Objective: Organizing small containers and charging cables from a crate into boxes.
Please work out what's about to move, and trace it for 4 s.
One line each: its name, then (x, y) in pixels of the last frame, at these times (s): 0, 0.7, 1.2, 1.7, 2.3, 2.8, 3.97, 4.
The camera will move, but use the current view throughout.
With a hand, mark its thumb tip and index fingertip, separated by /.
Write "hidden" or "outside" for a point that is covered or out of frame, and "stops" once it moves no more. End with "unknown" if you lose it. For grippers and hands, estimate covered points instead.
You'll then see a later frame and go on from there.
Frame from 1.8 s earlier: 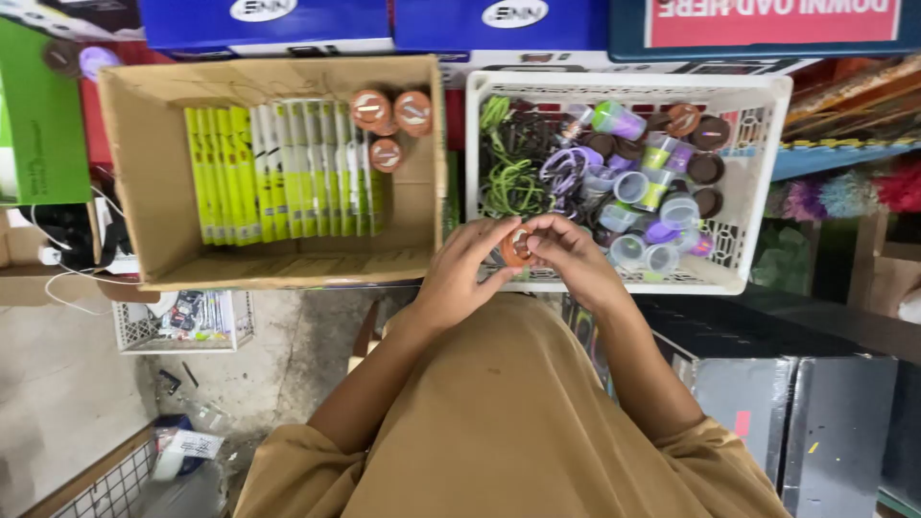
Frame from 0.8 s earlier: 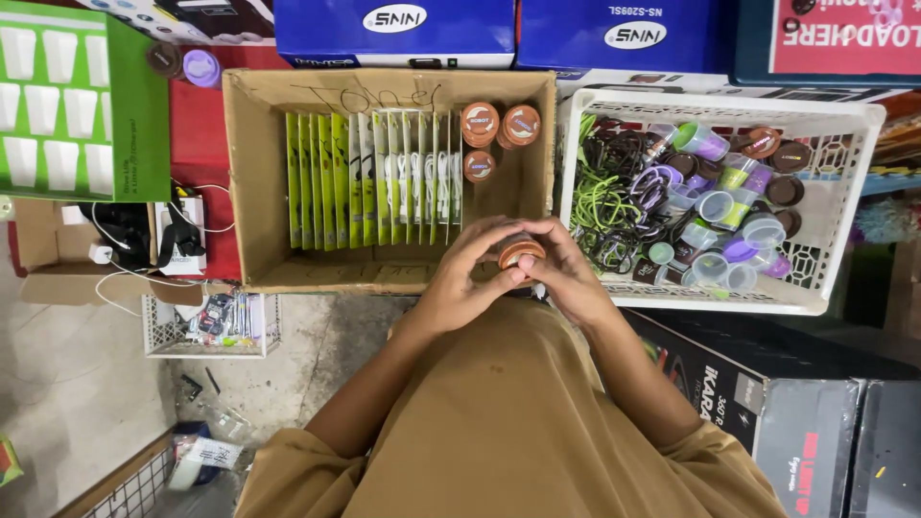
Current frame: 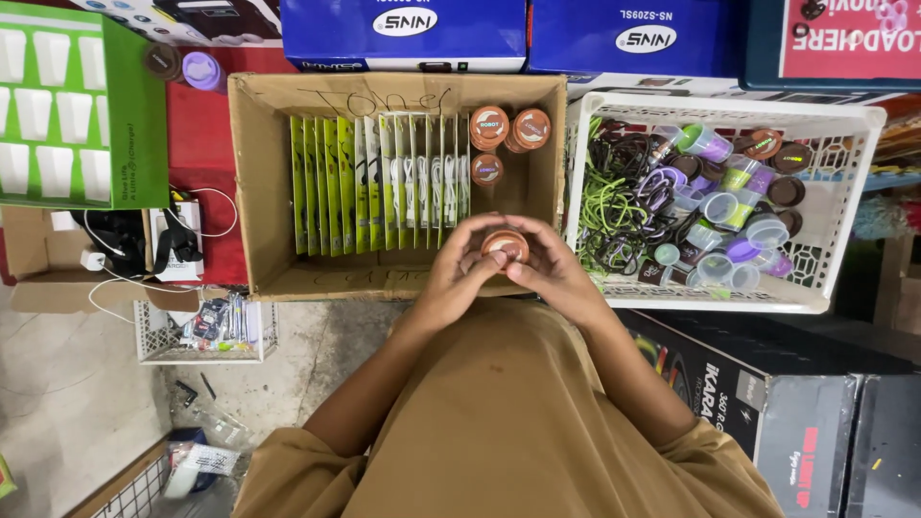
small container with orange lid: (504, 249) (497, 246) (497, 241) (492, 251) (496, 257) (505, 250) (489, 163) (487, 163)
left hand: (502, 257)/(501, 222) (499, 252)/(493, 215) (499, 248)/(486, 212) (502, 259)/(492, 216) (514, 269)/(493, 212) (516, 274)/(494, 212) (444, 259)/(414, 205) (443, 259)/(413, 206)
right hand: (510, 266)/(508, 222) (500, 267)/(502, 218) (490, 275)/(504, 209) (485, 287)/(488, 236) (496, 289)/(498, 246) (509, 283)/(510, 241) (488, 191)/(481, 147) (488, 191)/(482, 148)

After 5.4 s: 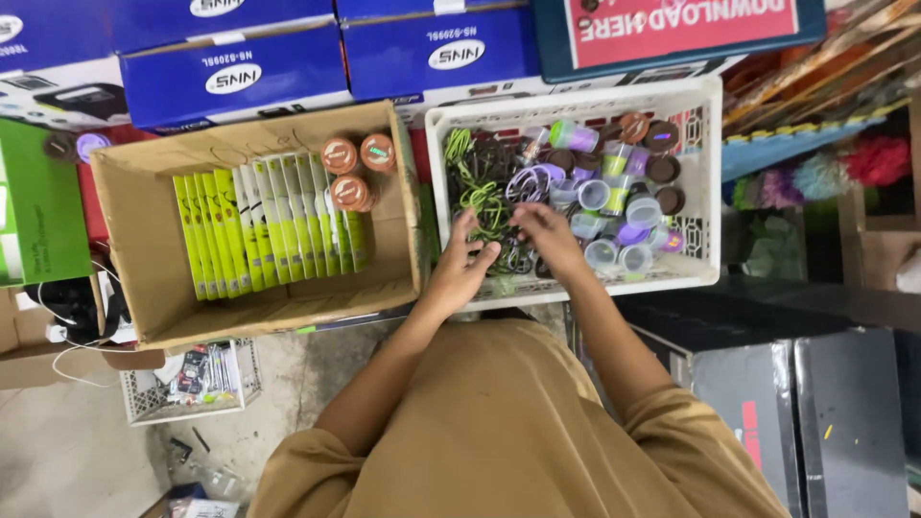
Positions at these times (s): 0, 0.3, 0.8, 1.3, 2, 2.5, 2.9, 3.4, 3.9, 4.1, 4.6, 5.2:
dark brown charging cable: (518, 253) (530, 239) (557, 245) (580, 249) (580, 253) (561, 237) (522, 234) (430, 257) (254, 283) (254, 289) (222, 291) (259, 278)
left hand: (496, 244)/(470, 208) (498, 229)/(477, 204) (530, 238)/(537, 238) (569, 254)/(571, 234) (593, 267)/(579, 235) (556, 235)/(547, 230) (523, 228)/(513, 220) (447, 257)/(439, 234) (306, 266)/(287, 251) (317, 275)/(301, 260) (303, 275)/(276, 256) (307, 270)/(310, 241)
right hand: (521, 214)/(515, 211) (526, 230)/(519, 218) (559, 255)/(554, 237) (587, 250)/(599, 246) (577, 248)/(567, 237) (561, 271)/(554, 218) (555, 268)/(547, 257) (457, 248)/(454, 230) (340, 271)/(334, 261) (328, 287)/(327, 275) (336, 301)/(326, 285) (351, 252)/(349, 230)

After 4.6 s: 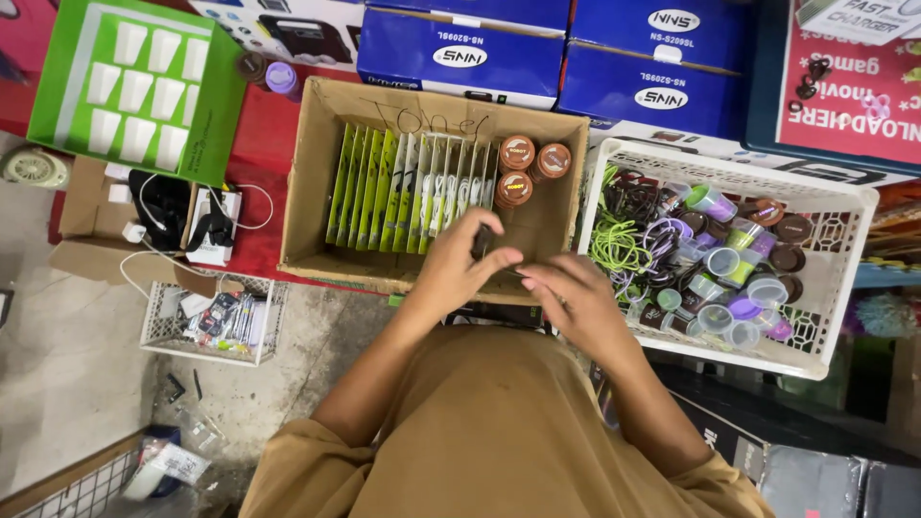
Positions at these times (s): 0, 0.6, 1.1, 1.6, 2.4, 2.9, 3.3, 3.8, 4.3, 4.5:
dark brown charging cable: (485, 245) (514, 244) (476, 215) (498, 237) (511, 237) (537, 212) (588, 217) (653, 269) (668, 273) (636, 249)
left hand: (520, 254)/(497, 228) (536, 250)/(542, 225) (523, 219)/(489, 208) (530, 283)/(512, 236) (539, 255)/(547, 205) (570, 212)/(558, 199) (625, 224)/(611, 206) (666, 279)/(673, 259) (703, 285)/(709, 247) (672, 247)/(676, 242)
right hand: (529, 287)/(527, 269) (541, 247)/(547, 226) (512, 260)/(513, 241) (526, 260)/(527, 247) (538, 232)/(540, 221) (556, 248)/(573, 222) (597, 270)/(600, 249) (688, 288)/(691, 277) (692, 272)/(713, 256) (684, 261)/(695, 248)

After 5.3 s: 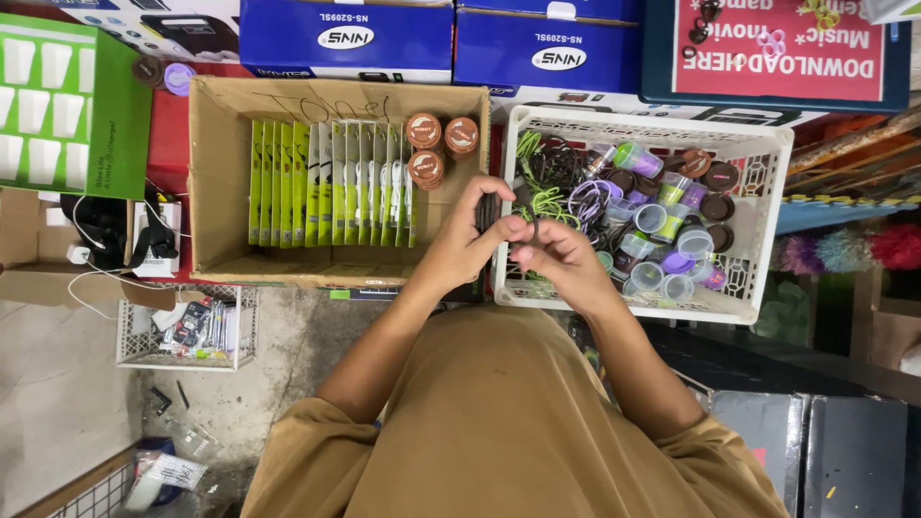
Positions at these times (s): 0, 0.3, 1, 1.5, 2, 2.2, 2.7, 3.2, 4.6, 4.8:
dark brown charging cable: (488, 214) (491, 231) (439, 228) (468, 238) (520, 243) (555, 252) (648, 262) (677, 252) (694, 277) (699, 280)
left hand: (518, 220)/(508, 199) (523, 265)/(514, 189) (459, 244)/(445, 185) (466, 255)/(471, 209) (523, 257)/(532, 214) (568, 262)/(578, 211) (666, 281)/(686, 213) (692, 274)/(683, 214) (702, 294)/(734, 243) (711, 304)/(737, 247)
right hand: (522, 252)/(517, 246) (515, 233)/(513, 235) (456, 227)/(463, 183) (472, 237)/(484, 199) (530, 238)/(534, 206) (568, 242)/(565, 209) (657, 244)/(627, 228) (688, 238)/(669, 221) (686, 257)/(670, 256) (684, 262)/(671, 263)

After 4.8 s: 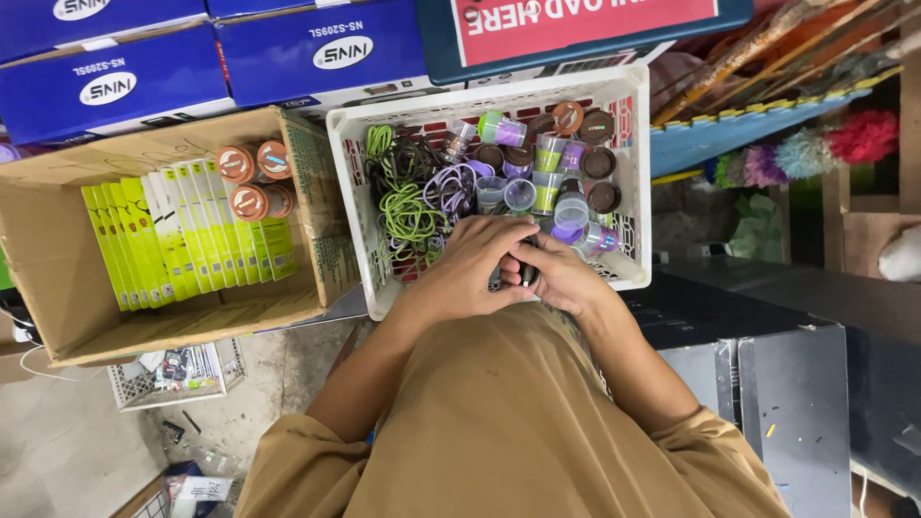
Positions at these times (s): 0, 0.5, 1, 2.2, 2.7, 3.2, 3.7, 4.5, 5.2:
dark brown charging cable: (524, 266) (524, 256) (522, 244) (520, 259) (427, 263) (351, 277) (295, 279) (328, 276) (453, 240)
clear cup with dark label: hidden hidden hidden (470, 269) (408, 253) (342, 271) (316, 276) (344, 277) (458, 246)
left hand: (524, 296)/(534, 228) (519, 285)/(536, 218) (527, 286)/(524, 189) (468, 282)/(472, 255) (374, 257)/(383, 238) (297, 278)/(311, 260) (266, 285)/(277, 271) (311, 286)/(329, 264) (457, 269)/(454, 236)
right hand: (519, 244)/(509, 247) (541, 227)/(511, 237) (534, 216)/(506, 229) (515, 252)/(499, 244) (414, 270)/(420, 259) (337, 275)/(356, 263) (296, 281)/(314, 253) (323, 295)/(329, 254) (477, 192)/(482, 172)

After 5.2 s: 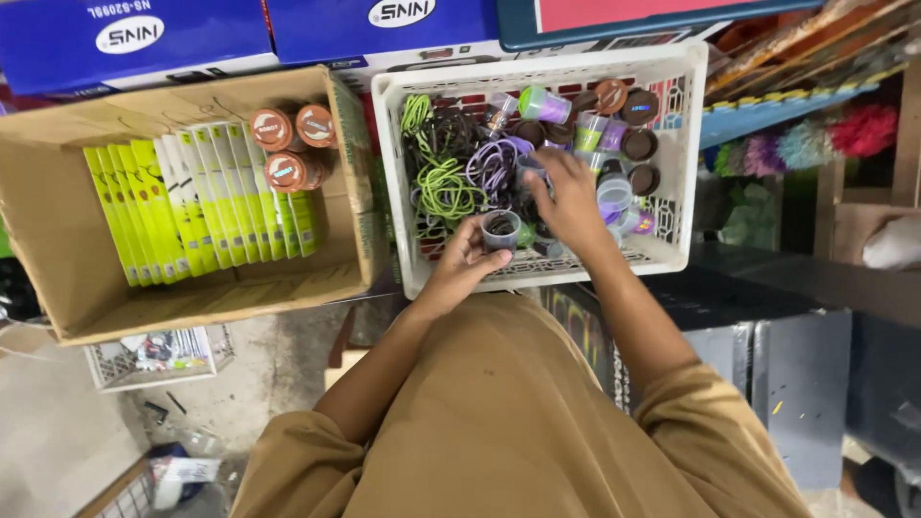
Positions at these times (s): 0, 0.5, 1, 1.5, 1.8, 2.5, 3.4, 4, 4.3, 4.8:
dark brown charging cable: (501, 226) (514, 215) (521, 218) (480, 226) hidden hidden hidden hidden hidden hidden
clear cup with dark label: (499, 232) (513, 222) (520, 225) (475, 236) (417, 256) (296, 294) (285, 285) (326, 249) (341, 229) (351, 219)
dark brown round lid: hidden hidden (538, 140) (485, 210) (426, 235) (298, 272) (281, 264) (327, 237) (342, 217) (352, 206)
left hand: (505, 256)/(500, 221) (522, 242)/(511, 210) (528, 248)/(520, 213) (475, 256)/(476, 222) (415, 273)/(424, 241) (287, 307)/(307, 265) (268, 279)/(289, 262) (316, 252)/(325, 221) (334, 233)/(333, 204) (345, 221)/(354, 217)
right hand: (530, 176)/(535, 155) (531, 145)/(534, 140) (533, 149)/(534, 128) (500, 225)/(493, 204) (447, 247)/(441, 233) (299, 328)/(282, 262) (297, 305)/(255, 268) (281, 281)/(273, 238) (285, 280)/(279, 242) (296, 280)/(287, 246)

